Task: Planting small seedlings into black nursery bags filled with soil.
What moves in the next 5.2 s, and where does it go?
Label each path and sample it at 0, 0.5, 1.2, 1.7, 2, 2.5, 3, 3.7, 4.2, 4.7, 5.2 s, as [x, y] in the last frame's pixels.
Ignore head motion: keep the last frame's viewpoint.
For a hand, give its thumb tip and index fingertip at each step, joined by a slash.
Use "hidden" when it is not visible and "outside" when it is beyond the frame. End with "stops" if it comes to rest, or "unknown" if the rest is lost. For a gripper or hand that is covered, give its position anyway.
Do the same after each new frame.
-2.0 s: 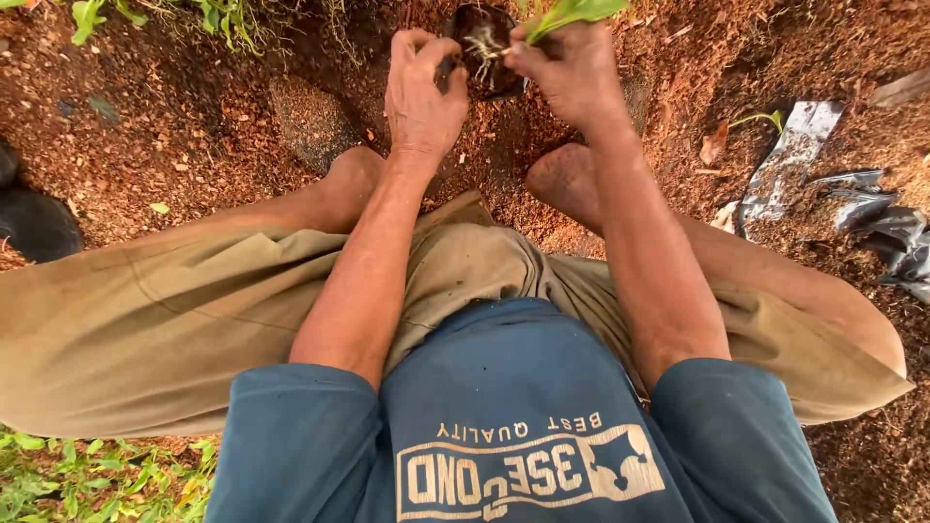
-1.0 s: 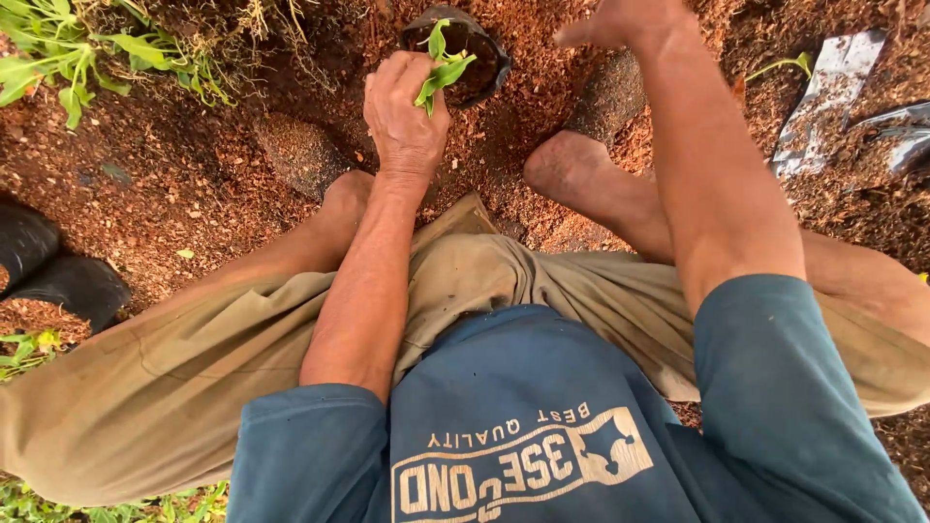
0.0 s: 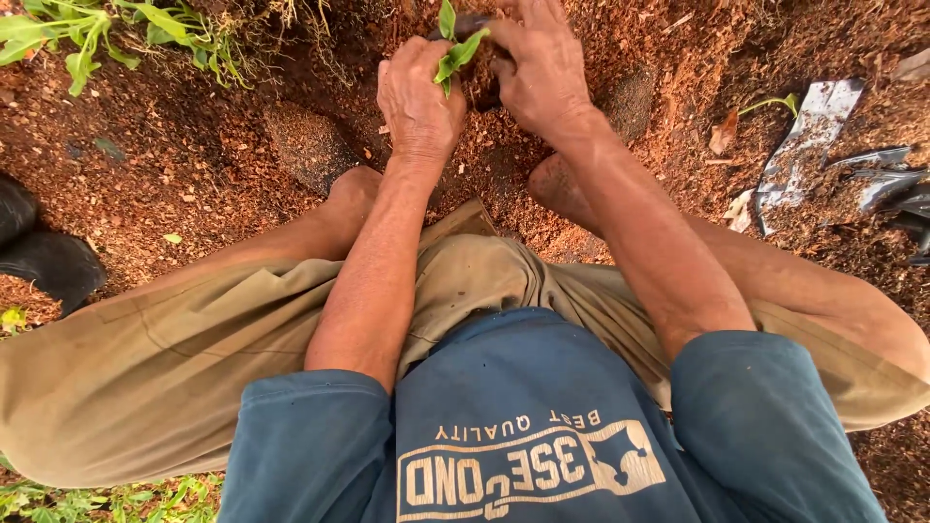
small green seedling: [455, 52] [468, 44] [468, 50] [480, 74] [493, 76] [484, 84] [482, 102] [499, 73] [497, 86] [490, 98] [482, 105]
black nursery bag: [477, 58] [478, 66] [446, 42] [463, 59] [472, 53] [463, 53] [449, 38] [458, 44] [463, 45] [459, 36] [461, 44]
left hand: [445, 70]/[448, 51] [465, 67]/[462, 48] [454, 83]/[464, 31] [467, 89]/[475, 71] [475, 104]/[482, 77] [465, 94]/[473, 80] [458, 96]/[463, 82] [459, 97]/[479, 73] [467, 95]/[482, 84] [464, 90]/[477, 80] [462, 89]/[468, 74]
right hand: [502, 61]/[482, 32] [483, 84]/[474, 66] [467, 79]/[461, 19] [517, 42]/[492, 14] unknown

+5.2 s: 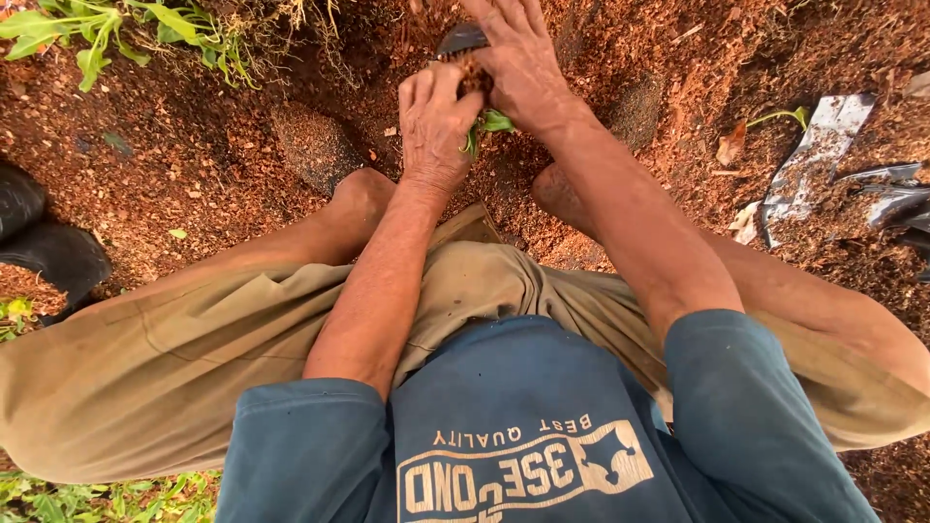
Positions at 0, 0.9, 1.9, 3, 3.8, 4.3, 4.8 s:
small green seedling: [488, 125] [437, 97] [446, 121] [429, 137] [429, 137] [429, 137] [431, 128]
black nursery bag: [468, 61] [464, 56] [457, 60] [450, 72] [464, 76] [459, 86] [460, 72]
left hand: [468, 105]/[474, 90] [433, 72]/[412, 62] [465, 95]/[411, 54] [441, 76]/[417, 40] [452, 68]/[443, 40] [436, 71]/[440, 47] [423, 70]/[414, 55]
right hand: [487, 53]/[469, 58] [562, 110]/[520, 83] [494, 45]/[485, 34] [518, 90]/[493, 8] [503, 97]/[500, 64] [483, 73]/[465, 73] [468, 79]/[483, 33]

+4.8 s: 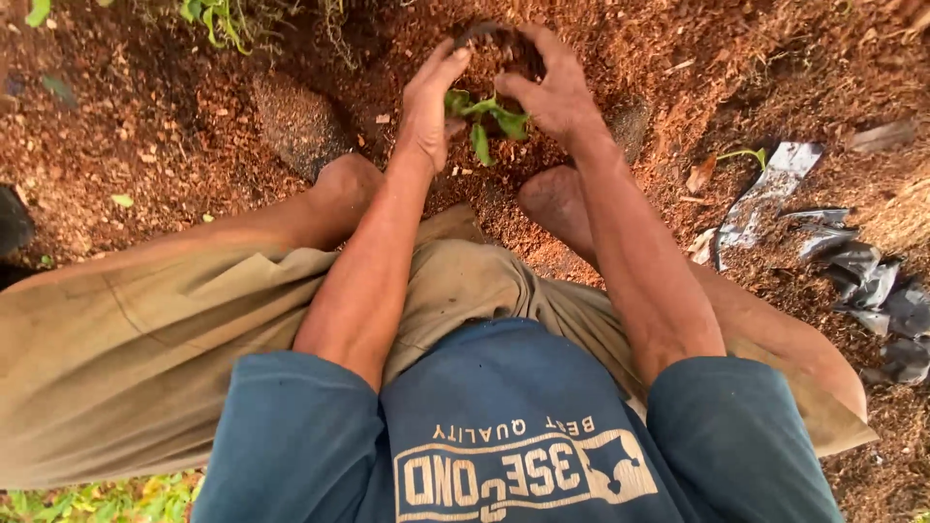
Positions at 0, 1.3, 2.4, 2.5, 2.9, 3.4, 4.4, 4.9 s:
small green seedling: [485, 116] [474, 128] [464, 115] [464, 115] [464, 115] [463, 98] [474, 95] [480, 93]
black nursery bag: [493, 68] [490, 98] [476, 70] [481, 71] [476, 69] [472, 62] [479, 59] [469, 77]
left hand: [460, 58]/[443, 42] [468, 106]/[461, 72] [479, 85]/[435, 36] [480, 85]/[439, 34] [471, 97]/[441, 27] [470, 78]/[436, 29] [415, 70]/[419, 56] [453, 94]/[439, 50]
right hand: [504, 77]/[523, 35] [481, 6]/outside [552, 93]/[554, 62] [543, 84]/[547, 45] [521, 90]/[510, 45] [512, 75]/[493, 18] [484, 68]/[496, 22] [578, 27]/outside

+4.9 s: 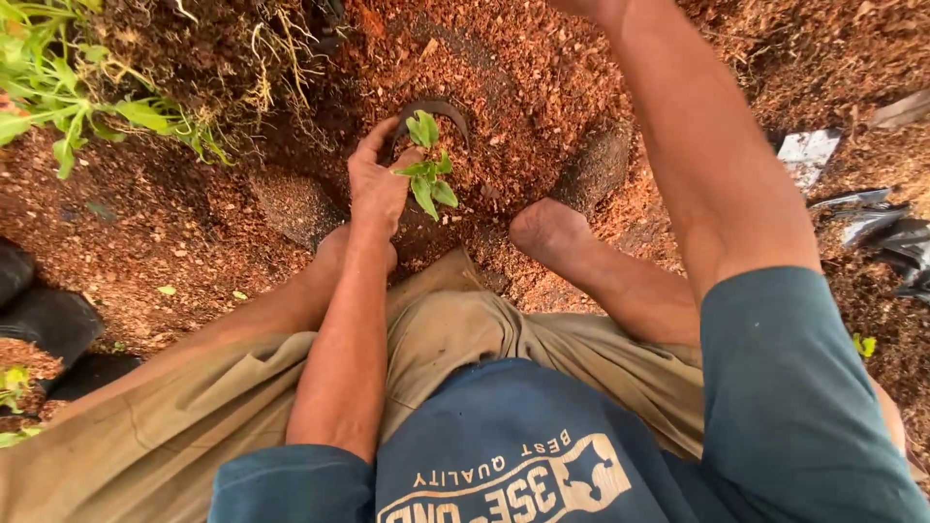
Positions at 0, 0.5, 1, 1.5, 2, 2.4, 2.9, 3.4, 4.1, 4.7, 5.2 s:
small green seedling: [426, 169] [426, 169] [426, 169] [447, 173] [429, 169] [439, 168] [430, 156] [432, 156] [427, 183] [422, 152] [407, 138]
black nursery bag: [433, 139] [440, 123] [438, 133] [419, 133] [419, 133] [428, 130] [424, 130] [421, 131] [415, 141] [413, 134] [408, 133]
left hand: [423, 156]/[404, 120] [429, 141]/[394, 112] [415, 123]/[401, 92] [454, 176]/[445, 149] [437, 156]/[432, 144] [422, 131]/[406, 104] [411, 143]/[389, 107] [416, 142]/[397, 107] [438, 153]/[401, 98] [416, 117]/[407, 94] [369, 101]/[405, 105]
right hand: [529, 71]/[519, 18] [515, 100]/[496, 41] [534, 136]/[527, 136] [465, 142]/[456, 84] [466, 122]/[434, 116] [459, 134]/[468, 122] [476, 128]/[491, 85] [484, 164]/[482, 158] [437, 120]/[416, 128] [455, 144]/[446, 105] [442, 114]/[451, 51]

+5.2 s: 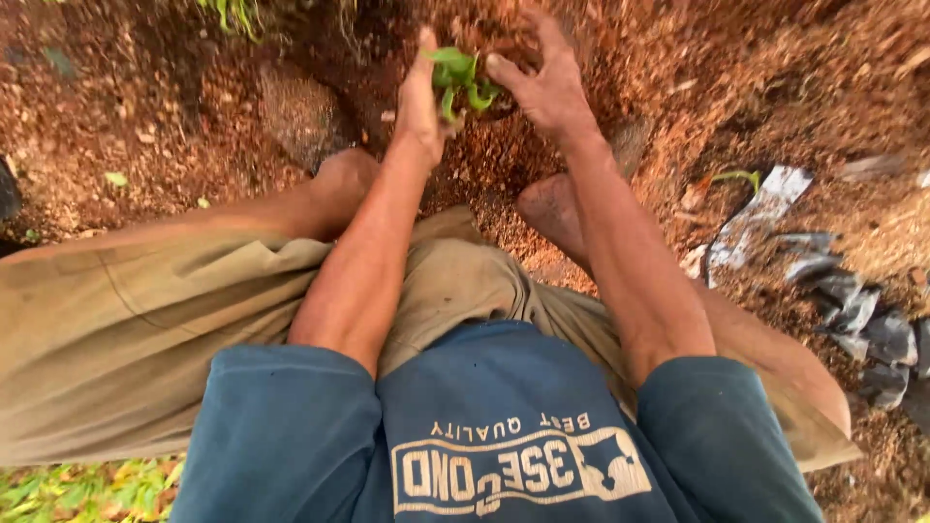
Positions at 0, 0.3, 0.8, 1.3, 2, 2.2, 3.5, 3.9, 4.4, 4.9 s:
small green seedling: [461, 81] [468, 75] [478, 69] [478, 69] [491, 122] [494, 127] [423, 68] [423, 68] [423, 68] [409, 39]
black nursery bag: [474, 73] [475, 89] [478, 79] [460, 92] [460, 92] [460, 92] [460, 92] [460, 92] [460, 92] [446, 64]
left hand: [421, 35]/[448, 53] [427, 14]/[437, 16] [436, 28]/[436, 25] [496, 91]/[479, 54] [490, 151]/[480, 96] [492, 155]/[483, 107] [389, 53]/[395, 70] [383, 53]/[384, 68] [390, 52]/[384, 63] [366, 28]/[363, 33]
right hand: [494, 68]/[519, 6] [535, 137]/[519, 88] [533, 103]/[520, 53] [535, 130]/[525, 122] [485, 62]/[460, 43] [472, 47]/[450, 50] [491, 53]/[499, 42] [483, 51]/[490, 38] [478, 41]/[488, 30] [447, 26]/[464, 22]

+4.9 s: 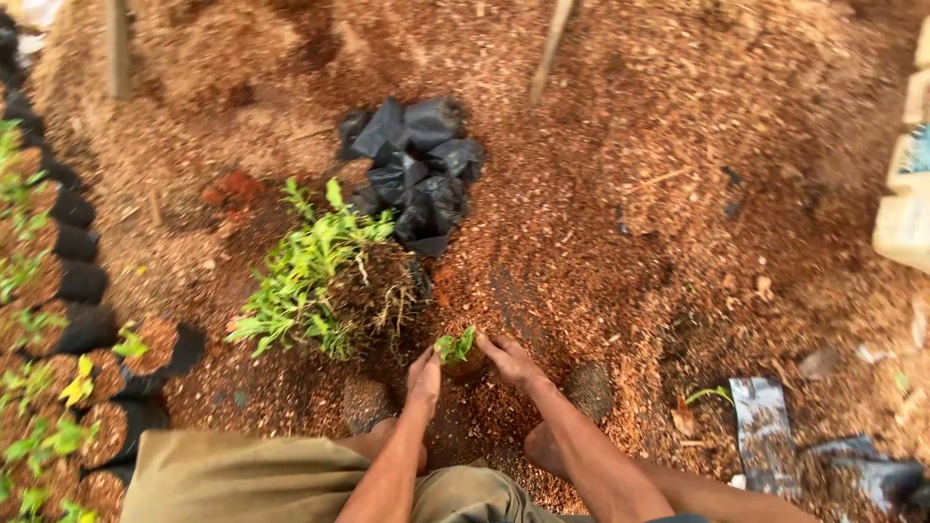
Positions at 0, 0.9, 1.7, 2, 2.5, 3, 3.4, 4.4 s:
small green seedling: [455, 347] [493, 372] [496, 372] [481, 385] [495, 348] [519, 358] [497, 371] [500, 371]
black nursery bag: [462, 359] [516, 366] [517, 369] [500, 381] [497, 347] stops
left hand: [436, 344]/[436, 346] [474, 365]/[466, 350] [483, 370]/[474, 347] [473, 379]/[458, 360] [493, 326]/[466, 322] [514, 361]/[518, 342] [509, 371]/[507, 362] [472, 344]/[469, 343]
right hand: [479, 337]/[496, 331] [511, 363]/[527, 375] [561, 447]/[505, 440] [580, 410]/[581, 394] [592, 372]/[568, 365] [532, 359]/[536, 342] [526, 363]/[523, 335] [525, 352]/[517, 335]

